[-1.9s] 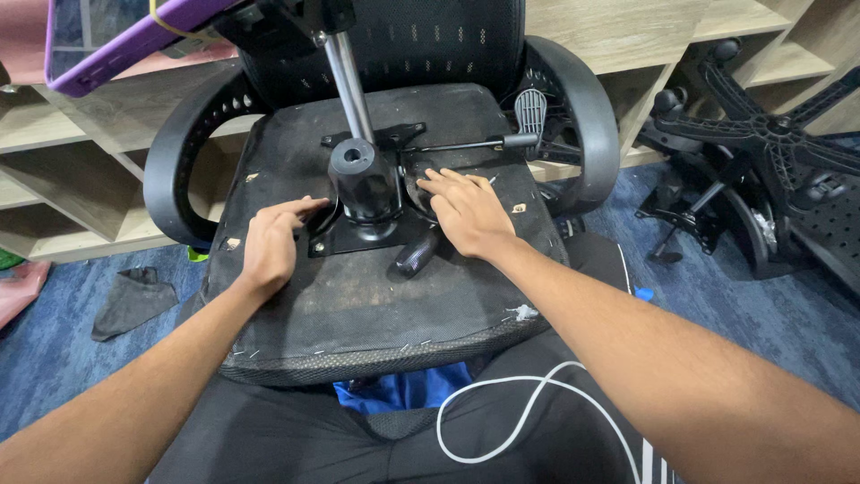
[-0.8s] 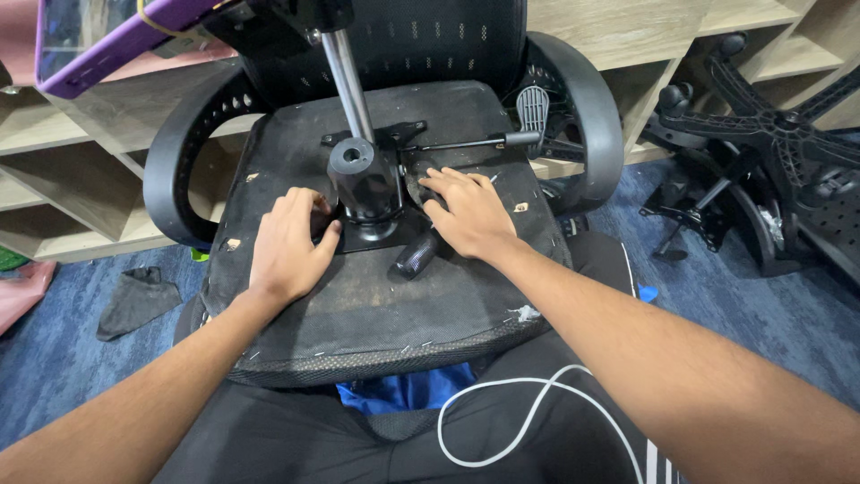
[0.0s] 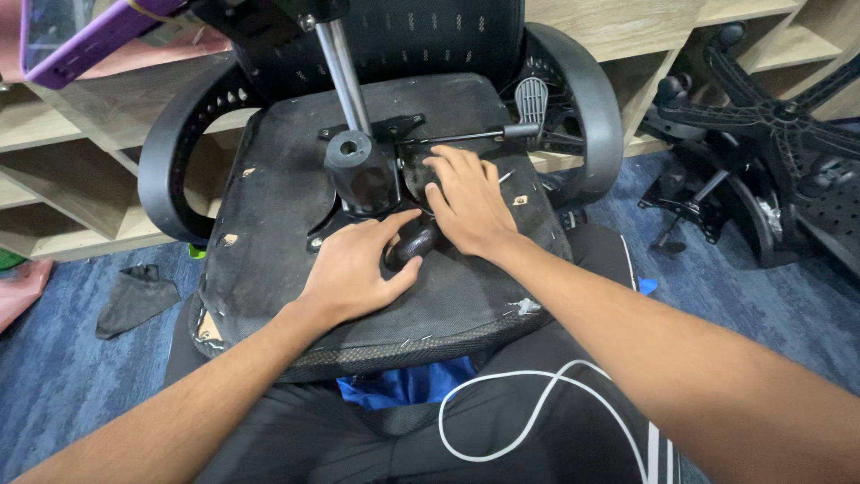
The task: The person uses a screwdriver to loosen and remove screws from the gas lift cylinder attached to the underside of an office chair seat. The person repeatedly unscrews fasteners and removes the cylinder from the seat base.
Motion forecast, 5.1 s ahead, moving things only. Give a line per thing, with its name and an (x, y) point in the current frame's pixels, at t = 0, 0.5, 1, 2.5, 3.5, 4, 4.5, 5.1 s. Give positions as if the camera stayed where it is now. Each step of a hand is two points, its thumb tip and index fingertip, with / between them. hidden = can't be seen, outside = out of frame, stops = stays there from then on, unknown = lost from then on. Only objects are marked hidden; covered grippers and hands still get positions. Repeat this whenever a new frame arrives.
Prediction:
black-handled screwdriver: (414, 243) (408, 212) (453, 164) (492, 168) stops
left hand: (418, 265)/(417, 214) (408, 226)/(399, 193) (383, 220)/(366, 236) (388, 221)/(330, 171) (385, 215)/(362, 197) stops
right hand: (430, 189)/(429, 160) (426, 236)/(419, 192) (448, 178)/(460, 141) (533, 147)/(545, 150) (538, 160)/(551, 137) (527, 150)/(548, 133) (528, 144)/(543, 141) (533, 156)/(547, 139)

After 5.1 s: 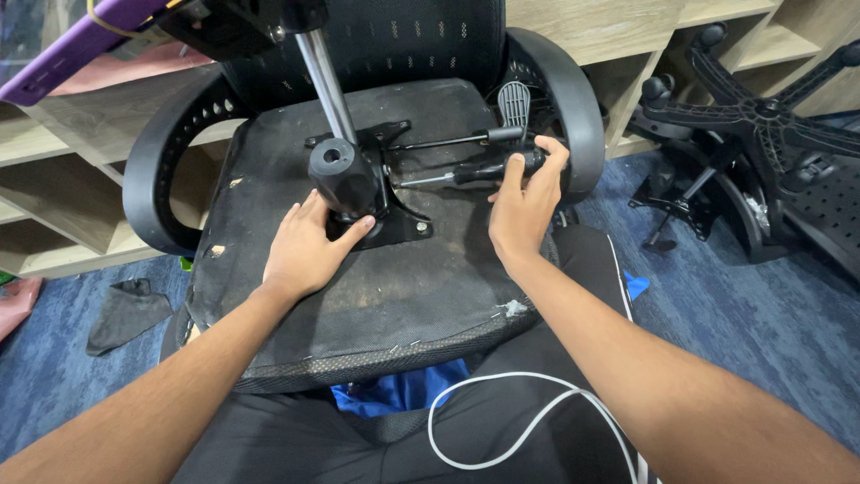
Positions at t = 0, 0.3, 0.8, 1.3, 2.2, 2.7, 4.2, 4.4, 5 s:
right hand: (518, 161)/(531, 143) (517, 161)/(522, 141) (519, 161)/(520, 152) (511, 154)/(517, 148) (523, 160)/(519, 152) (520, 161)/(518, 152) (506, 161)/(511, 162) stops

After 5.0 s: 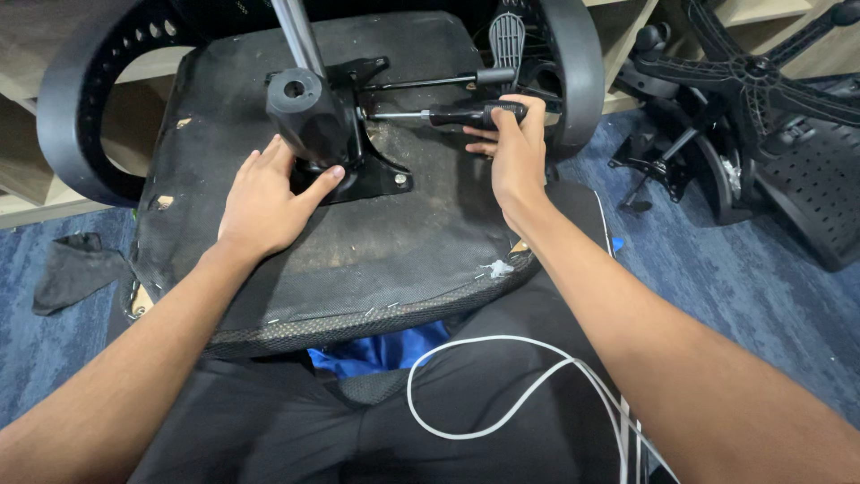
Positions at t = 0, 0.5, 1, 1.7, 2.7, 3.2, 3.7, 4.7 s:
black-handled screwdriver: (450, 117) (450, 117) (448, 116) (447, 116) (455, 116) (453, 121) (425, 153) (392, 140)
left hand: (337, 174)/(316, 157) (338, 177)/(315, 158) (338, 176)/(315, 157) (336, 177)/(314, 156) (322, 177)/(303, 135) (312, 187)/(289, 139) (340, 198)/(280, 155) (341, 206)/(284, 175)
right hand: (500, 107)/(501, 99) (499, 110)/(501, 98) (496, 111)/(497, 100) (490, 106)/(498, 99) (496, 106)/(513, 96) (489, 101)/(503, 108) (433, 174)/(455, 149) (392, 152)/(409, 150)

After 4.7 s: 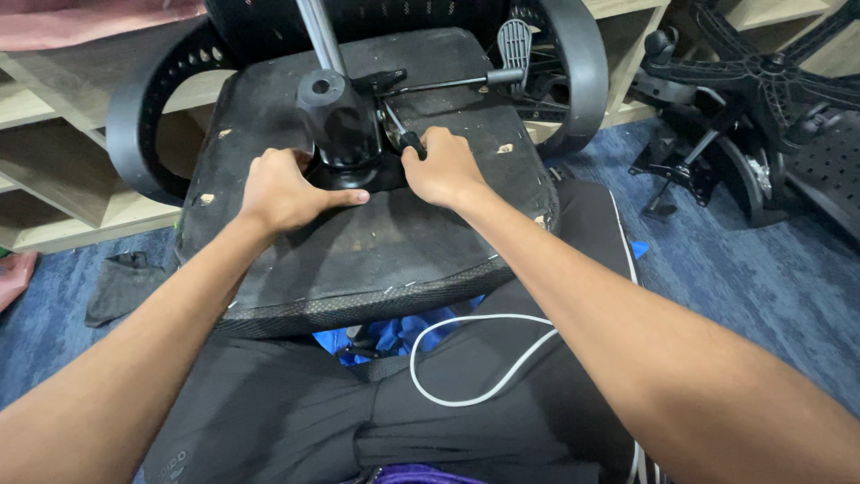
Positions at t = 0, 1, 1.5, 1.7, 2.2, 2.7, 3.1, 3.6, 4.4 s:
black-handled screwdriver: (410, 140) (417, 128) (508, 111) (519, 123) stops
left hand: (362, 199)/(310, 173) (340, 184)/(303, 158) (245, 190)/(187, 201) (237, 188)/(207, 227) (233, 189)/(224, 212) (226, 185)/(219, 208) (214, 181)/(206, 207) (197, 187)/(191, 214) (186, 192)/(167, 216)
right hand: (410, 150)/(426, 150) (429, 144)/(442, 146) (507, 141)/(523, 110) (504, 142)/(519, 113) (489, 143)/(502, 162) (493, 134)/(516, 146) (492, 139)/(527, 138) (502, 143)/(552, 136) (507, 142)/(551, 137)

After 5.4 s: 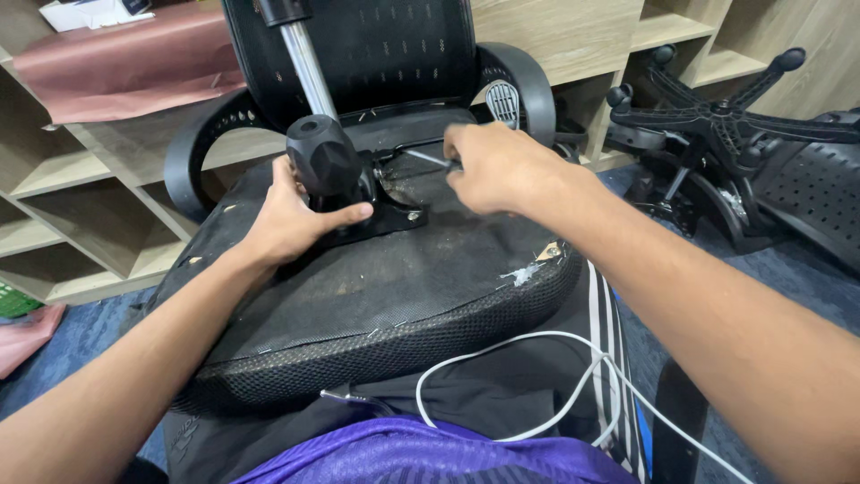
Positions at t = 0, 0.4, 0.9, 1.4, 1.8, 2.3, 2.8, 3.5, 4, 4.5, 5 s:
black-handled screwdriver: (446, 164) (429, 202) (428, 185) (450, 131) (458, 150) (460, 145) (454, 136) (446, 131) (449, 139) stops
left hand: (369, 208)/(311, 159) (367, 190)/(338, 167) (368, 195)/(340, 168) (362, 198)/(329, 160) (368, 206)/(337, 186) (370, 205)/(319, 152) (371, 208)/(341, 186) (365, 208)/(345, 179) (368, 206)/(342, 184) stops
right hand: (461, 180)/(461, 157) (448, 218)/(442, 190) (444, 189)/(452, 157) (436, 108)/(479, 87) (476, 101)/(498, 118) (476, 121)/(500, 114) (470, 88)/(489, 100) (464, 88)/(487, 80) (466, 83)/(493, 91) (471, 111)/(498, 103) (477, 121)/(498, 87)

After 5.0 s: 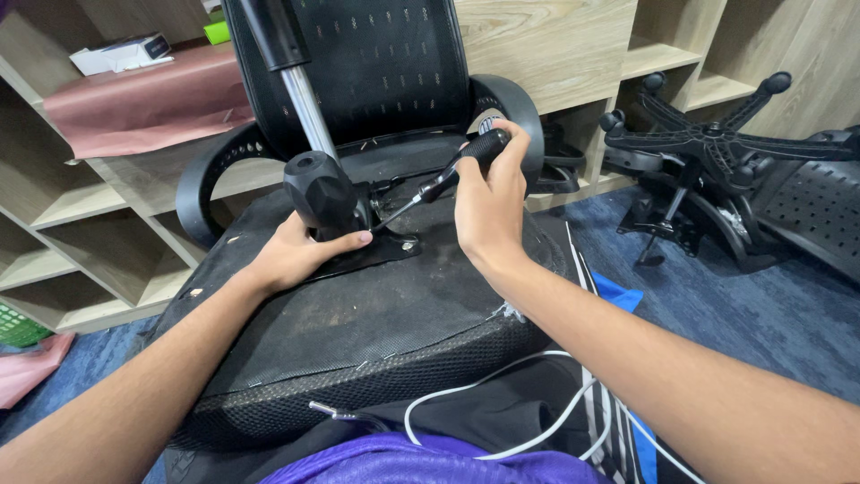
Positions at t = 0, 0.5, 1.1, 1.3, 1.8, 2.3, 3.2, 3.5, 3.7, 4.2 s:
black-handled screwdriver: (445, 179) (429, 166) (408, 151) (414, 150) (424, 151) (417, 157) (414, 150) (414, 152) (412, 149) (420, 158)
right hand: (467, 159)/(487, 127) (436, 129)/(476, 97) (407, 119)/(451, 66) (430, 105)/(472, 54) (431, 120)/(478, 68) (421, 118)/(463, 70) (425, 119)/(447, 73) (410, 130)/(441, 84) (418, 118)/(454, 63) (422, 115)/(455, 77)

